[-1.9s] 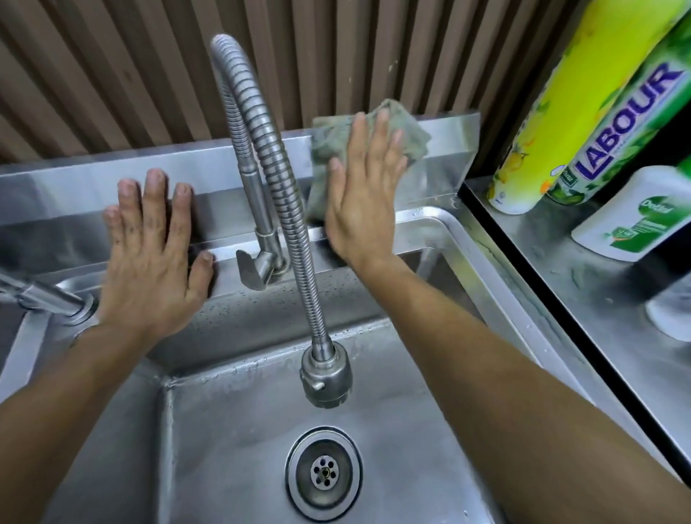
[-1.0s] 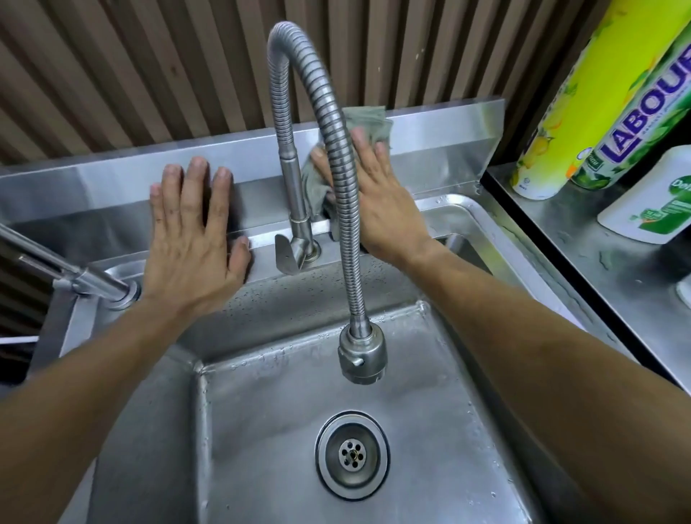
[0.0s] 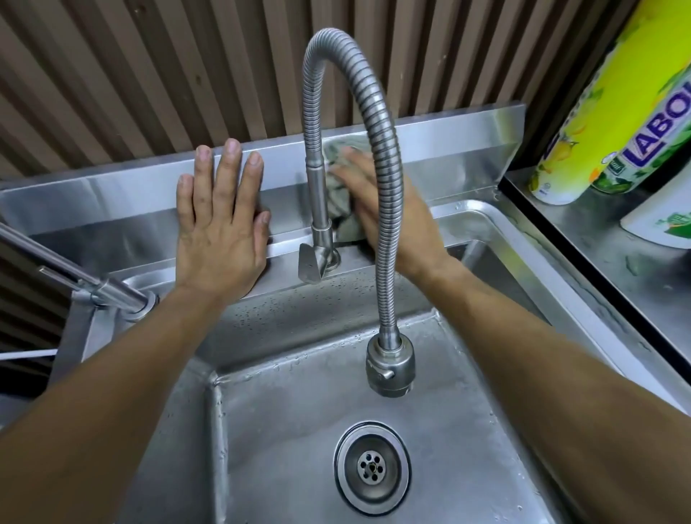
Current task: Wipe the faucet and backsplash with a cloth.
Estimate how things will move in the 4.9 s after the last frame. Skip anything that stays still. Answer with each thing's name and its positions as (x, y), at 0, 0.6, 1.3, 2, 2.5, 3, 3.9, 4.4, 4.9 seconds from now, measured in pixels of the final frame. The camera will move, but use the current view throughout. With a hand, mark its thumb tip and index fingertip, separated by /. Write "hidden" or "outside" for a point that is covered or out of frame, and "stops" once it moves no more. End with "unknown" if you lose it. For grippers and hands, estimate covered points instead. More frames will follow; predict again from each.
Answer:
green cleaning cloth: (348, 184) (376, 221) (358, 239) (344, 239) (335, 240) (395, 222) (454, 156) (488, 118) (436, 122)
left hand: (260, 207)/(246, 149) (260, 207)/(245, 150) (262, 222)/(249, 159) (277, 257)/(243, 177) (276, 257)/(241, 177) (271, 244)/(256, 170) unknown
right hand: (354, 184)/(343, 159) (380, 223)/(385, 214) (380, 277)/(351, 236) unknown

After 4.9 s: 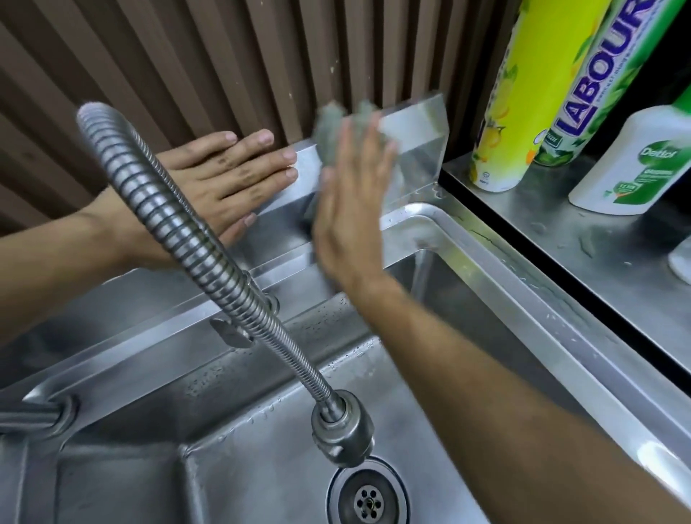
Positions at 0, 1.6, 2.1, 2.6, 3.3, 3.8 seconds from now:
green cleaning cloth: (345, 135) (403, 184) (418, 199) (420, 188) (392, 206) (447, 220)
left hand: (250, 202)/(286, 154) (275, 212)/(325, 166) unknown
right hand: (335, 172)/(353, 122) (390, 201)/(446, 174) (382, 212)/(424, 190) (398, 197)/(451, 173) (376, 221)/(419, 190) (427, 230)/(468, 203)

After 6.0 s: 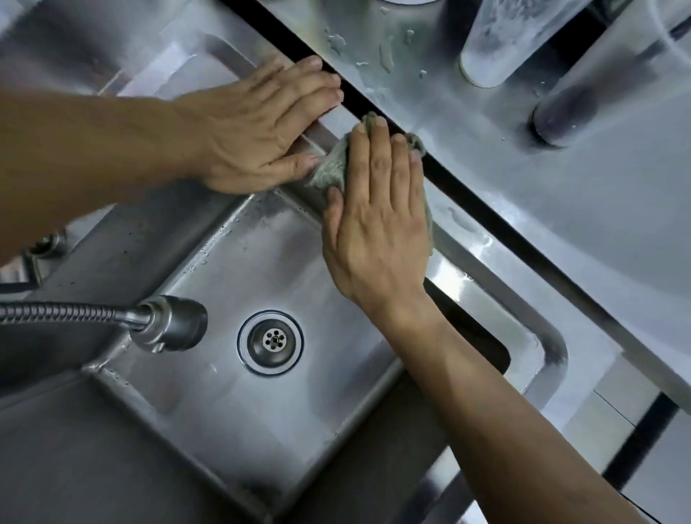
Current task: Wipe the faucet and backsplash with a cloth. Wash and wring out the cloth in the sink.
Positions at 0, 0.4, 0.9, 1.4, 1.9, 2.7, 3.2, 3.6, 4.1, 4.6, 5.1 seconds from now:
green cleaning cloth: (362, 162) (380, 184) (407, 209) (492, 273) (548, 348) (528, 409) (538, 368) (349, 394) (266, 440) (282, 418) (260, 368)
metal faucet lever handle: outside outside outside outside outside outside outside outside outside (17, 274) (17, 263)
left hand: (324, 152)/(333, 80) (340, 163)/(350, 101) (357, 198)/(368, 139) (408, 231)/(421, 170) (435, 258)/(441, 192) (444, 262)/(437, 196) (445, 267)/(432, 203) (299, 398)/(310, 372) (38, 325)/(75, 316) outside/(70, 294) (219, 350)/(246, 336)
right hand: (343, 185)/(375, 132) (364, 205)/(393, 153) (399, 232)/(426, 177) (476, 294)/(509, 244) (540, 361)/(585, 311) (540, 437)/(513, 371) (539, 381)/(513, 337) (319, 372)/(308, 366) (221, 421)/(222, 406) (227, 392)/(237, 390) (223, 344)/(227, 352)

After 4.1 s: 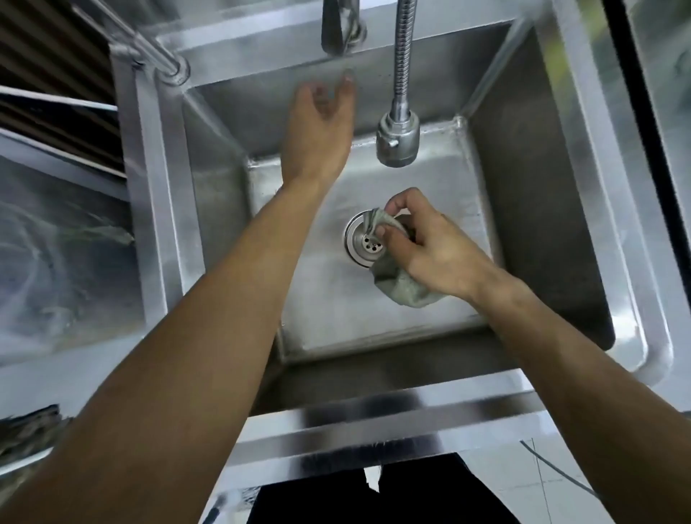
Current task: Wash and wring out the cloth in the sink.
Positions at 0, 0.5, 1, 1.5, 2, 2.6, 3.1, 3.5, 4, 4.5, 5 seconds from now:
green cleaning cloth: (397, 265) (407, 264) (394, 232) (386, 206) (395, 203) (392, 201) (393, 195) (399, 193) (393, 195) (407, 200) (400, 209)
metal faucet lever handle: (335, 27) (326, 41) (316, 39) stops
left hand: (355, 68)/(339, 93) (295, 21)/(358, 73) (381, 196)/(395, 206) (356, 200)/(358, 182) (397, 219)/(391, 192) (385, 201)/(377, 187) (385, 196)/(378, 173) (335, 78)/(348, 92) (341, 82)/(314, 61) (403, 220)/(394, 215) (387, 211)/(385, 210)
right hand: (381, 228)/(385, 220) (388, 217)/(390, 224) (392, 192)/(381, 203) (410, 176)/(402, 179) (394, 184)/(386, 183) (418, 182)/(406, 172) (406, 181)/(405, 186) (409, 207)/(399, 188) (408, 209)/(396, 184) (425, 200)/(421, 182) (400, 227)/(419, 225)

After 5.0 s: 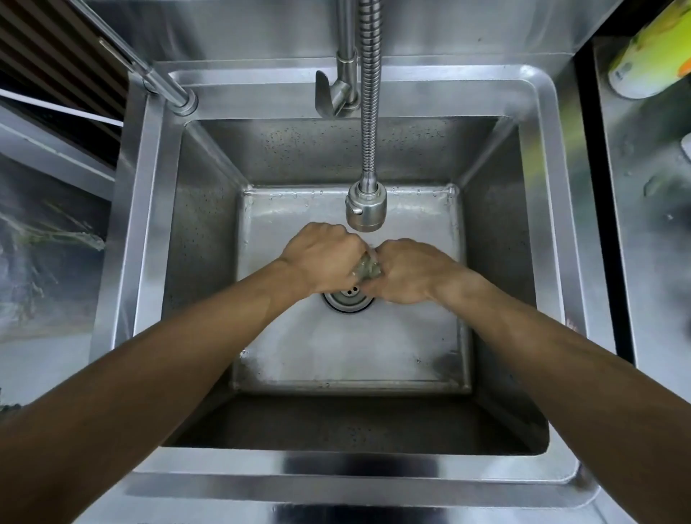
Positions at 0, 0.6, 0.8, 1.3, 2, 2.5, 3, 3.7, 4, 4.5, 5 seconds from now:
green cleaning cloth: (367, 266) (378, 264) (378, 260) (378, 259) (361, 261) (390, 294) (370, 277) (388, 286) (375, 291) (386, 288) (384, 278)
left hand: (355, 264)/(354, 262) (371, 296)/(354, 275) (385, 285)/(362, 275) (351, 261)/(364, 246) (360, 288)/(336, 273) (353, 251)/(358, 269) (374, 310)/(354, 295) (346, 262)/(355, 262) (359, 293)/(344, 294) (383, 336)/(356, 314) (386, 279)/(364, 300)
right hand: (361, 284)/(381, 285) (380, 260)/(397, 253) (409, 260)/(400, 244) (376, 292)/(382, 290) (373, 263)/(376, 250) (368, 331)/(394, 325) (375, 265)/(377, 258) (376, 319)/(368, 318) (382, 298)/(395, 300) (405, 277)/(404, 270) (401, 302)/(392, 272)

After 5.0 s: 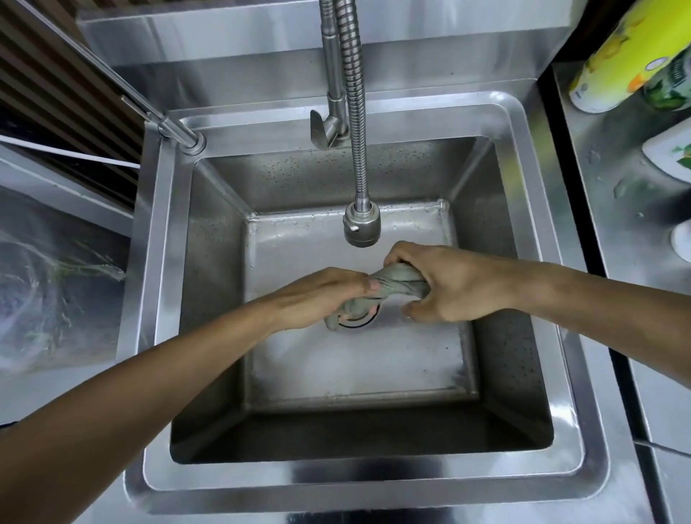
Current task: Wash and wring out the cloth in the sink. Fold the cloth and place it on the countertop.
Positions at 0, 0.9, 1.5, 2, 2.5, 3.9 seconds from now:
green cleaning cloth: (383, 287) (665, 104) hidden outside outside outside
left hand: (386, 288)/(367, 310) (601, 46)/outside unknown

